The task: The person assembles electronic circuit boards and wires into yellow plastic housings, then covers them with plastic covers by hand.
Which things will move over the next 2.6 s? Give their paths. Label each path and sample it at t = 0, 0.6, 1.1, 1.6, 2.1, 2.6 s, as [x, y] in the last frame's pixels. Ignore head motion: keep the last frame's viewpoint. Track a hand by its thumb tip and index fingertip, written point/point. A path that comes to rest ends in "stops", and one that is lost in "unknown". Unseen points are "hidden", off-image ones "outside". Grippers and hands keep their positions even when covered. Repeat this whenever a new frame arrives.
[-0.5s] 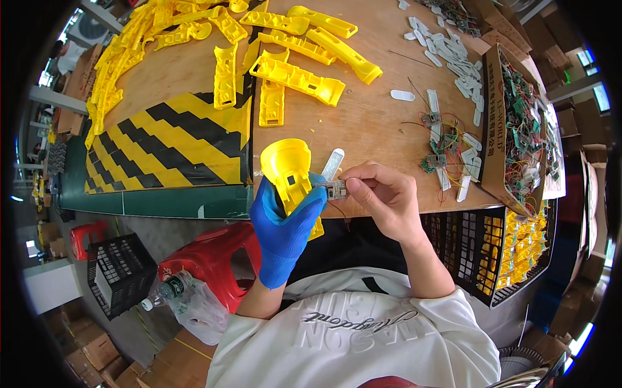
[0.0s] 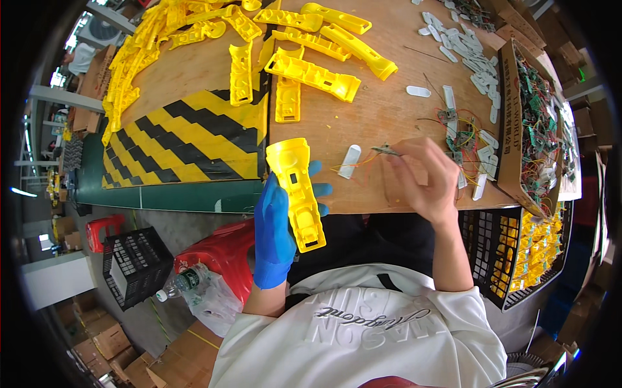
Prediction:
yellow plastic housing: [298, 193] [321, 186] [326, 191] [328, 193] [330, 194] [323, 185]
green circuit board with wires and white strip: [386, 151] [327, 173] [336, 181] [342, 187] [343, 189] [321, 171]
left hand: [282, 181]/[297, 155] [307, 176]/[315, 153] [314, 191]/[305, 159] [314, 198]/[305, 166] [318, 198]/[310, 166] [315, 180]/[307, 151]
right hand: [394, 168]/[394, 157] [342, 176]/[342, 168] [352, 182]/[356, 175] [361, 197]/[360, 184] [360, 198]/[364, 185] [381, 216]/[380, 188]

